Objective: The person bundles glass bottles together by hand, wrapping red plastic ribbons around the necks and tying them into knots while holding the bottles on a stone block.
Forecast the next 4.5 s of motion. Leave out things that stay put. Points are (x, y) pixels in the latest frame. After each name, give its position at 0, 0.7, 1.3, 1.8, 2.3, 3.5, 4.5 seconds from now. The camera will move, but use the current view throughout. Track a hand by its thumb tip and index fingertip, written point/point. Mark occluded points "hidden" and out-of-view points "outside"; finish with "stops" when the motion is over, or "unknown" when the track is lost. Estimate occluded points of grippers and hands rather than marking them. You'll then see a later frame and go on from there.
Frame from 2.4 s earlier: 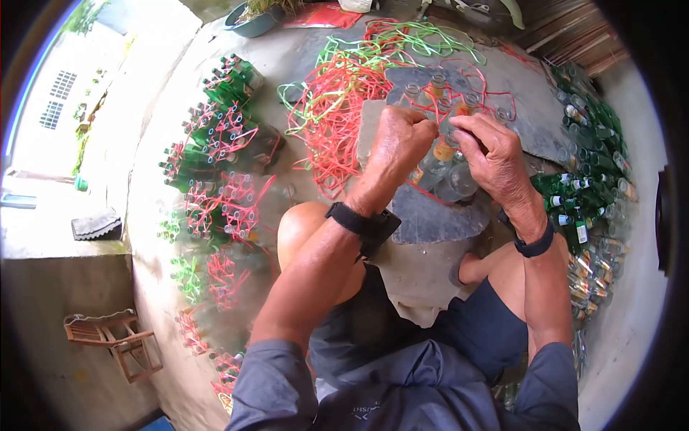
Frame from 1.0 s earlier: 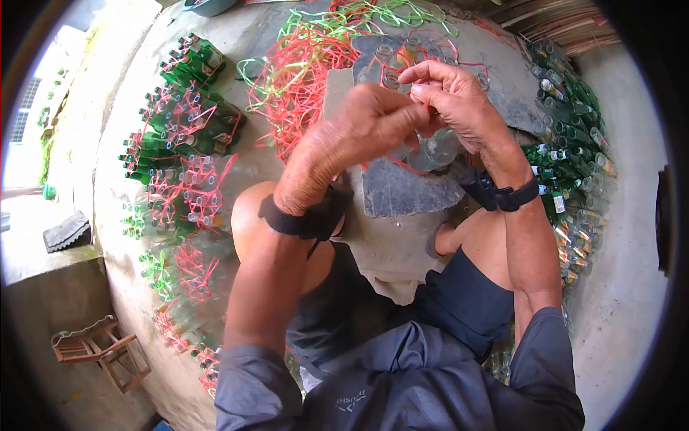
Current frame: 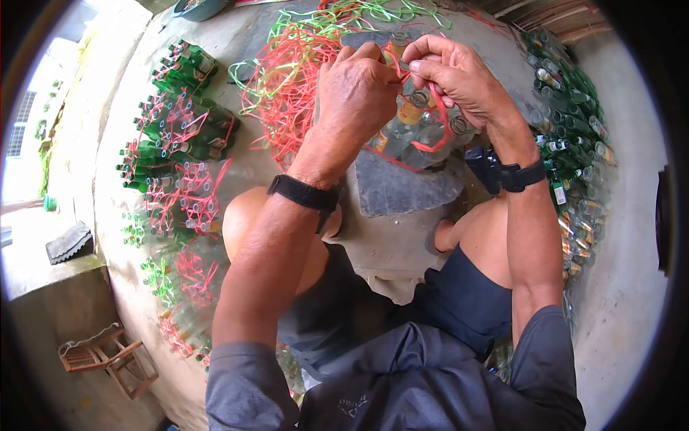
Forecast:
red plastic ribbon: (431, 91) (426, 86) (412, 79) (406, 83) (403, 83) (409, 79) (403, 81)
right hand: (416, 67)/(405, 60) (438, 73)/(434, 68) (428, 76)/(422, 72) (421, 83)/(408, 80) (410, 77)/(398, 73) (428, 77)/(415, 72) (415, 79)/(406, 76)

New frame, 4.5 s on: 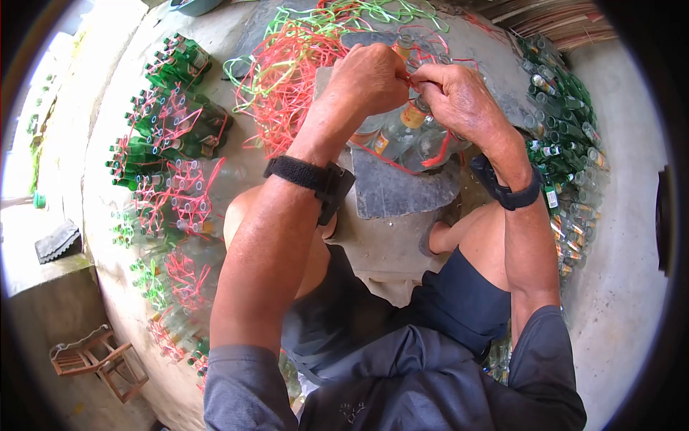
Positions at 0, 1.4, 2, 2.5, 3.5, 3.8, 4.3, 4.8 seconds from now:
right hand: (424, 82)/(414, 78) (412, 83)/(403, 76) (419, 80)/(408, 76) (432, 85)/(414, 77) (418, 92)/(412, 84) (416, 92)/(410, 87) stops

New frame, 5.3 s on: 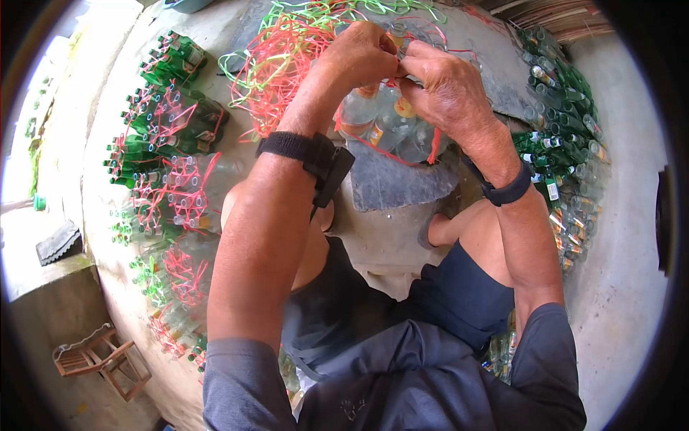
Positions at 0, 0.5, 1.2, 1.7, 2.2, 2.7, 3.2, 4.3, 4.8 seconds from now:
left hand: (387, 66)/(389, 57) (388, 65)/(386, 62) (395, 65)/(389, 57) (393, 69)/(393, 58) (393, 67)/(392, 56) (389, 67)/(395, 58) (392, 72)/(392, 62) (379, 78)/(389, 69) (384, 77)/(389, 67)
right hand: (400, 75)/(406, 74) (402, 75)/(406, 75) (410, 79)/(408, 71) (408, 76)/(407, 66) (401, 79)/(403, 71) (386, 93)/(390, 88) (381, 123)/(380, 116) stops

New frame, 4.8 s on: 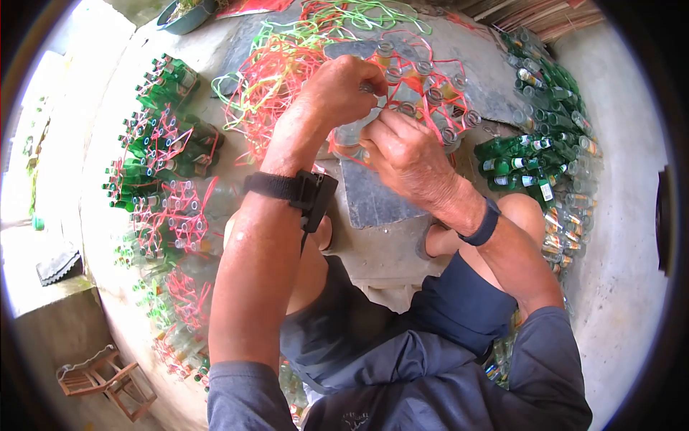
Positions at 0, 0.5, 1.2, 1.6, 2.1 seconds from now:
left hand: (373, 98)/(377, 88) (367, 96)/(380, 85) (367, 96)/(378, 78) (375, 91)/(382, 74) (378, 81)/(367, 72)
right hand: (372, 144)/(374, 138) (423, 123)/(430, 113) (420, 79)/(423, 73) (409, 72)/(399, 64) (430, 56)/(414, 41)

